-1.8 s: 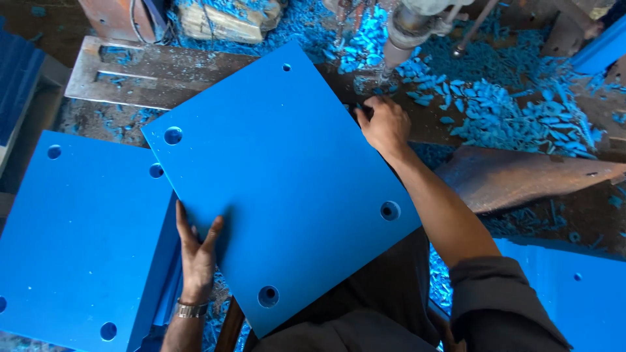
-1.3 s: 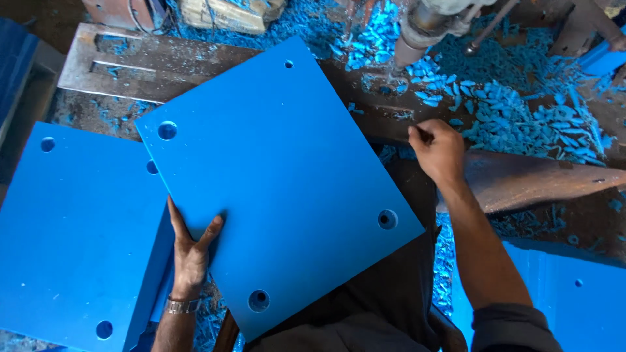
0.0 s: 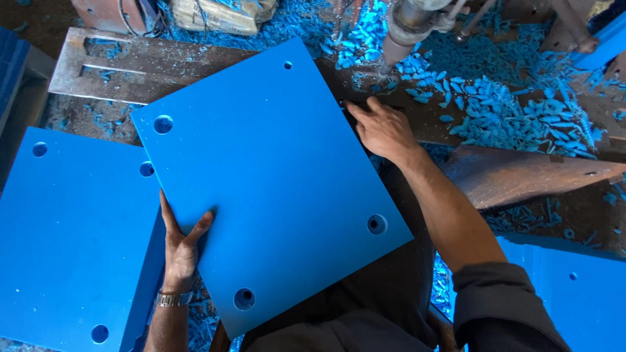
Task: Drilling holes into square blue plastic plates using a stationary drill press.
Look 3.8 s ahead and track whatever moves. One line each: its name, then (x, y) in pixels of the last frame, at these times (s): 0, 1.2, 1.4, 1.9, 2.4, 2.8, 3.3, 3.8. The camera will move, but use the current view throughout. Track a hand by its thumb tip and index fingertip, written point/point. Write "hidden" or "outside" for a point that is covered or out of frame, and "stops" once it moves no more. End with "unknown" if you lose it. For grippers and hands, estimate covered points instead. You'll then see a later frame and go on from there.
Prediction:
blue plastic plate with corner holes: (269, 182) (275, 185) (276, 184) (303, 176) (323, 174) stops
drill press spoked feed handle: (518, 10) (562, 15) (520, 13) (509, 8) (516, 9) (518, 4) outside outside
left hand: (210, 218)/(160, 189) (208, 205)/(167, 173) (207, 205)/(166, 174) (235, 187)/(199, 154) (255, 175)/(223, 137) (253, 176)/(225, 134) (254, 177)/(227, 141) (261, 175)/(221, 139)
right hand: (359, 126)/(349, 103) outside outside (485, 28)/(485, 50) (485, 28)/(484, 43) (487, 22)/(487, 41) (485, 21)/(486, 32) (490, 17)/(491, 25)

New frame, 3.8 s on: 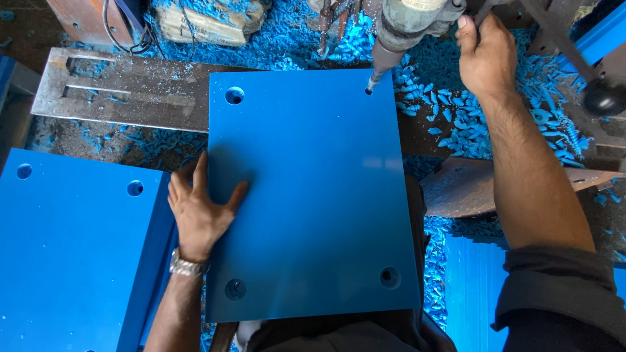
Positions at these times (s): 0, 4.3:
left hand: (244, 188)/(202, 153) (359, 138)/(327, 87)

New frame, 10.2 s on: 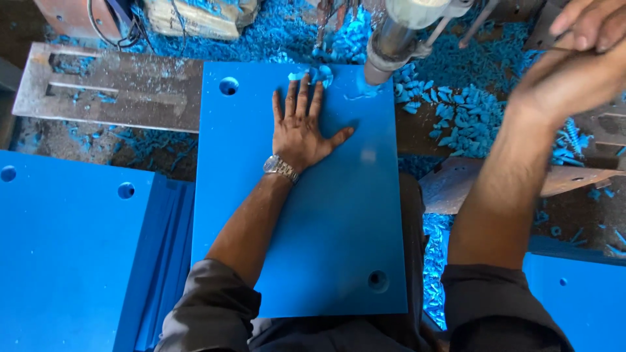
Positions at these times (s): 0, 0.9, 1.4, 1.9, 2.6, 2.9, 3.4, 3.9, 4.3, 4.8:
blue plastic plate with corner holes: (299, 185) (302, 186) (301, 186) (304, 186) (300, 189) (303, 190) (304, 217) (307, 226) stops
drill press spoked feed handle: (484, 18) (485, 14) (486, 10) (482, 10) outside (519, 4) (472, 34) stops
left hand: (351, 130)/(317, 80) (353, 132)/(319, 82) (352, 133)/(318, 82) (352, 131)/(318, 82) (350, 133)/(315, 82) (351, 135)/(316, 85) (360, 165)/(328, 110) (365, 178)/(333, 122) stops
right hand: outside/(605, 47) (623, 31)/(586, 48) outside/(585, 61) (623, 41)/(581, 58) outside outside (406, 109)/(404, 109) (412, 125)/(419, 127) (423, 127)/(427, 131) (417, 104)/(423, 109)

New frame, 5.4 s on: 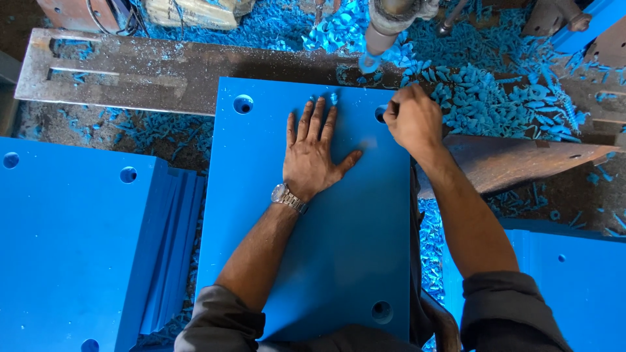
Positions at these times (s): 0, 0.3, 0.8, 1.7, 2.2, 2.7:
left hand: (360, 153)/(331, 105) (360, 154)/(331, 106) (362, 154)/(332, 107) (352, 123)/(314, 88) (436, 314)/(445, 290) (239, 283)/(202, 256)
right hand: (390, 110)/(398, 106) (403, 117)/(409, 115) (398, 119)/(406, 115) (435, 151)/(443, 153) (433, 170)/(438, 165) (389, 155)/(408, 147)

